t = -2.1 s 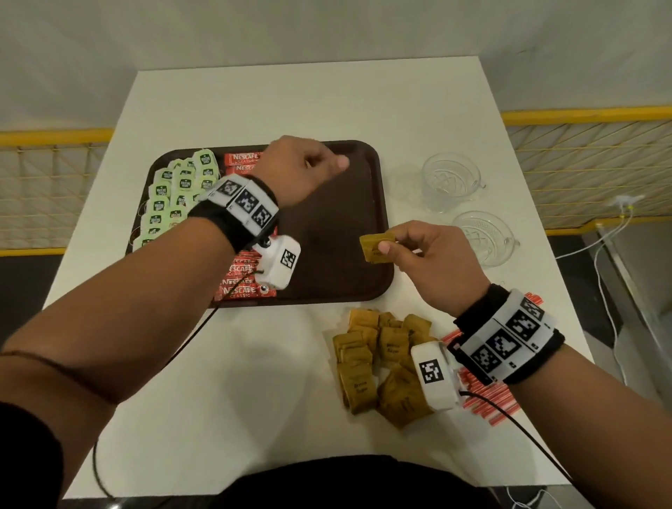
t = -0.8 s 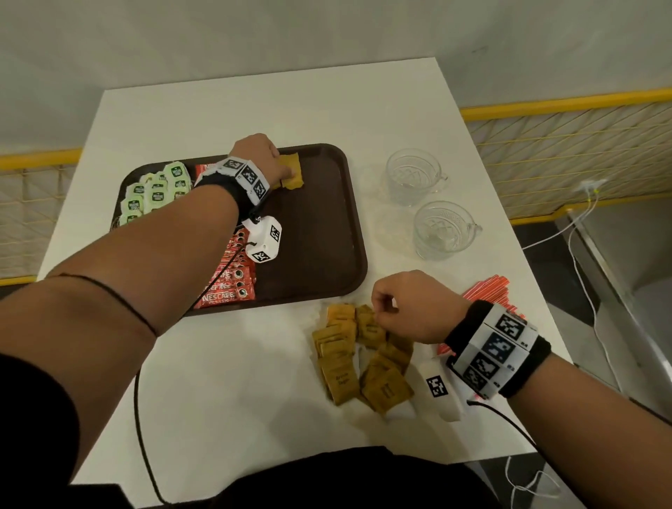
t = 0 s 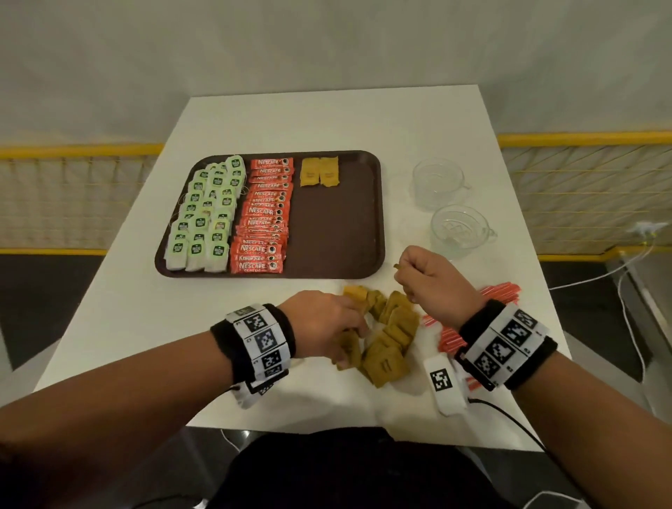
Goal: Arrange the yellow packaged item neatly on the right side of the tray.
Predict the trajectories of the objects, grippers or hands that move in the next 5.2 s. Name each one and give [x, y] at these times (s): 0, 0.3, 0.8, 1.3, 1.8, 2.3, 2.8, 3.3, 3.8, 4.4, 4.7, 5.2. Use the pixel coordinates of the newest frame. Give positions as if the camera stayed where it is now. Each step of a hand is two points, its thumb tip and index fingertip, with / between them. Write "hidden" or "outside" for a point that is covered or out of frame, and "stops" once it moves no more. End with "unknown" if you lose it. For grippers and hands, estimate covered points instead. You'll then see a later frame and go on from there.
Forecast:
yellow sugar packet: hidden [345, 325] [337, 252] [299, 183] [315, 188] [310, 181] stops
yellow sugar packet: [397, 265] [401, 291] [372, 260] [350, 236] [343, 240] [347, 228] [320, 181] [332, 185] [329, 180] stops
yellow sugar packet: hidden hidden hidden hidden hidden hidden hidden hidden hidden [352, 283] [348, 248] [315, 203]
yellow sugar packet: hidden hidden hidden hidden hidden hidden hidden hidden hidden hidden [359, 256] [379, 227]
left hand: [348, 361]/[363, 333] [353, 341]/[357, 330] [344, 271]/[344, 253] [301, 188]/[287, 173] [319, 192]/[304, 183] [335, 231]/[335, 221] [320, 182]/[310, 170] [328, 185]/[316, 179] [345, 238]/[335, 240] [356, 290]/[346, 291] [347, 258]/[337, 263] [309, 198]/[305, 203]
right hand: [398, 273]/[409, 279] [383, 307]/[382, 295] [346, 269]/[351, 271] [341, 242]/[346, 231] [339, 231]/[345, 236] [346, 223]/[346, 223] [339, 294]/[347, 288] [337, 318]/[347, 314] [358, 297]/[359, 297] [361, 275]/[356, 265] [353, 272]/[366, 260] [373, 234]/[370, 253]

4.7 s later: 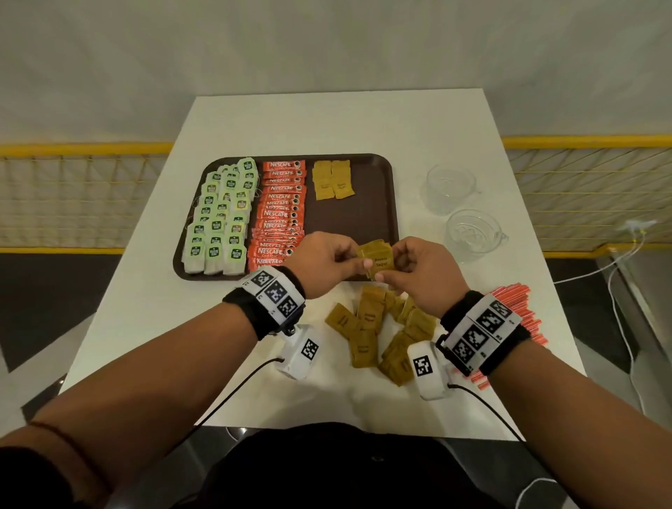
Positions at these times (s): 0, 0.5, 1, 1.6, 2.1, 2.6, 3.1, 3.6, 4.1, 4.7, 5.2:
yellow sugar packet: [370, 253] [332, 207] [327, 199] hidden hidden hidden [321, 190] stops
yellow sugar packet: [382, 261] [401, 232] [383, 228] [372, 215] [340, 197] [340, 194] stops
yellow sugar packet: [341, 319] [341, 319] [341, 319] [341, 319] [341, 319] [341, 319] [349, 323] [352, 270] [325, 206] [320, 195] [320, 195]
yellow sugar packet: hidden hidden hidden hidden hidden [371, 298] [373, 287] [375, 276] [387, 257] [393, 252] [397, 248]
left hand: [369, 262]/[358, 267] [328, 203]/[324, 208] [327, 195]/[306, 191] [372, 217]/[372, 214] [341, 192]/[328, 179] [361, 206]/[352, 207] [341, 329]/[344, 313] [351, 275]/[353, 256] [329, 209]/[319, 193] [348, 187]/[346, 181] [359, 192]/[359, 189]
right hand: [374, 276]/[387, 264] [393, 239]/[390, 257] [382, 238]/[383, 250] [373, 239]/[373, 244] [364, 306]/[373, 295] [371, 290]/[380, 292] [375, 280]/[388, 276] [354, 283]/[363, 285] [377, 261]/[382, 260] [382, 247]/[385, 253] [390, 249]/[392, 238]

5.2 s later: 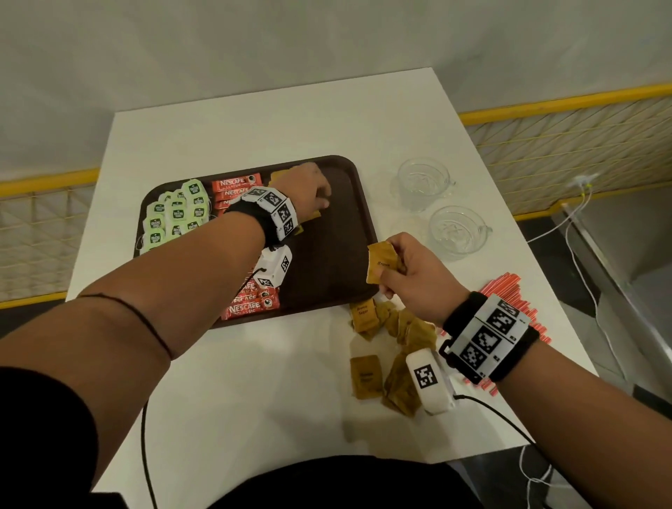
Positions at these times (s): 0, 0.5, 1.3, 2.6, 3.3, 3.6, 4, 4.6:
yellow sugar packet: [381, 260] [371, 249] [308, 220] [310, 214] stops
yellow sugar packet: hidden [386, 252] [370, 271] [288, 239] stops
yellow sugar packet: [363, 314] [363, 314] [363, 314] [366, 315] [377, 307] [376, 299] [382, 276] [307, 231]
left hand: [328, 202]/[326, 197] [363, 255]/[357, 259] [313, 203]/[300, 200] [287, 232]/[274, 224] [276, 209]/[277, 201] [330, 210]/[311, 207] [374, 221]/[361, 226] [305, 225]/[296, 214]
right hand: [376, 267]/[377, 256] [365, 256]/[371, 244] [375, 264]/[371, 264] [369, 309]/[378, 308] [379, 304]/[389, 308] [382, 297]/[389, 292] [389, 272]/[393, 272] [382, 323]/[390, 302]

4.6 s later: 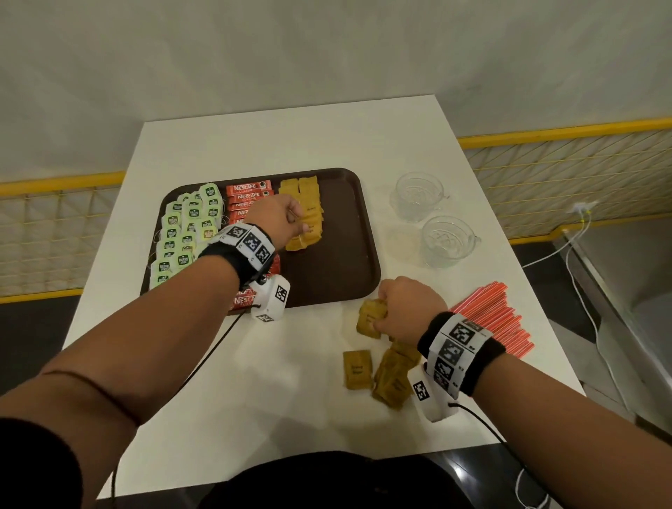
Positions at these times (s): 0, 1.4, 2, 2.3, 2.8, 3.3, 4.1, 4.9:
yellow sugar packet: [372, 315] [292, 234] [297, 254] [293, 245] stops
yellow sugar packet: hidden [369, 310] [368, 304] [362, 283] [314, 245] [314, 242] stops
yellow sugar packet: hidden hidden hidden hidden hidden hidden [399, 310] [293, 261]
yellow sugar packet: hidden hidden hidden hidden hidden [411, 331] [440, 300] [362, 282]
left hand: [309, 227]/[300, 216] [291, 234]/[280, 225] [312, 240]/[296, 232] [362, 290]/[361, 282] [317, 243]/[304, 233] [362, 259]/[352, 259] [394, 304]/[395, 302] [294, 261]/[281, 253]
right hand: [374, 319]/[383, 301] [367, 308]/[386, 301] [373, 305]/[372, 298] [364, 286]/[366, 278] [401, 321]/[407, 304] [415, 331]/[412, 326] [410, 309]/[431, 299] [363, 280]/[367, 291]

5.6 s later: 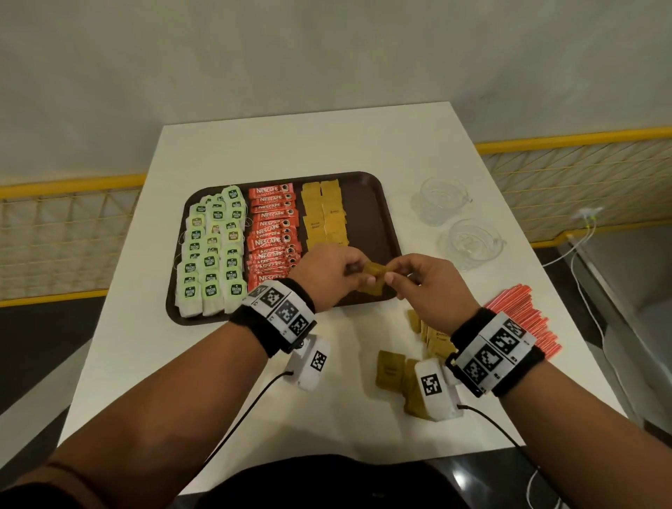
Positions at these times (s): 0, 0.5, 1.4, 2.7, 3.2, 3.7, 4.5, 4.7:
yellow sugar packet: [374, 276] [340, 259] stops
yellow sugar packet: hidden hidden [432, 321] [324, 279] [327, 277] stops
yellow sugar packet: hidden hidden [455, 324] [395, 278] [384, 282] [342, 266] [345, 271] [345, 271]
yellow sugar packet: hidden hidden hidden [409, 314] [409, 314] [410, 311] [449, 287] [448, 287]
left hand: [371, 277]/[366, 274] [341, 255]/[330, 247] [429, 331]/[429, 310] [322, 278]/[314, 261] [373, 264]/[365, 259] [339, 262]/[333, 257] [415, 301]/[407, 299] [445, 355]/[436, 324]
right hand: [388, 274]/[385, 272] [430, 337]/[448, 320] [448, 322]/[457, 324] [395, 276]/[398, 287] [385, 276]/[391, 281] [409, 302]/[431, 288] [446, 302]/[453, 299] [473, 294]/[487, 300]

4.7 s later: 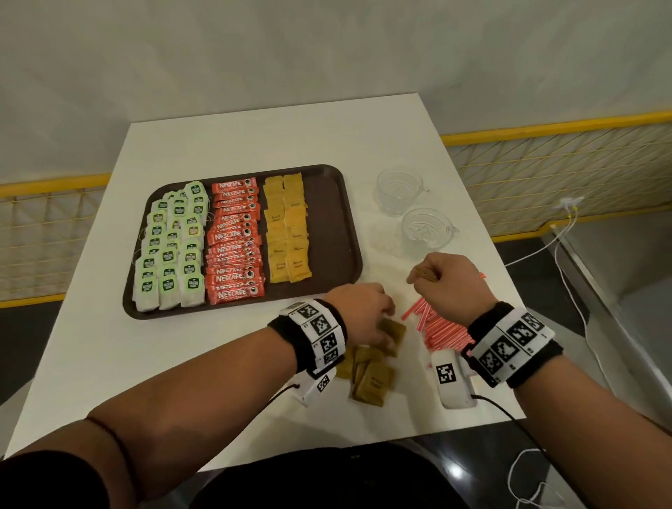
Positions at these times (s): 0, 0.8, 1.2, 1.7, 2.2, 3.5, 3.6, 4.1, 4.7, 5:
yellow sugar packet: [392, 335] [344, 271] [278, 280] hidden hidden hidden hidden [281, 270] [281, 270] hidden
yellow sugar packet: [393, 275] [384, 272] [341, 271] [317, 274] [302, 268] [303, 261] stops
yellow sugar packet: [344, 364] [344, 364] [344, 364] [344, 364] [341, 358] [350, 324] [359, 312] [408, 295] [364, 291] [343, 289]
yellow sugar packet: [374, 383] [374, 383] [374, 383] [374, 383] [374, 383] [374, 383] [374, 383] [379, 379] [343, 315] [318, 292]
yellow sugar packet: hidden hidden hidden hidden hidden [367, 358] [367, 358] [353, 350] [337, 341] [335, 332]
left hand: [393, 343]/[389, 313] [344, 282]/[341, 264] [283, 283]/[269, 261] [309, 261]/[299, 251] [305, 267]/[297, 268] [291, 270]/[295, 261] [313, 277]/[311, 266] [375, 399]/[381, 365] [343, 324]/[341, 319] [311, 294]/[313, 291]
right hand: [418, 281]/[431, 287] [364, 277]/[364, 276] [342, 272]/[349, 280] [328, 266]/[326, 272] [326, 337]/[338, 313] [345, 326]/[343, 316] [353, 315]/[356, 309] [400, 305]/[416, 308] [348, 334]/[351, 321] [327, 299]/[328, 298]

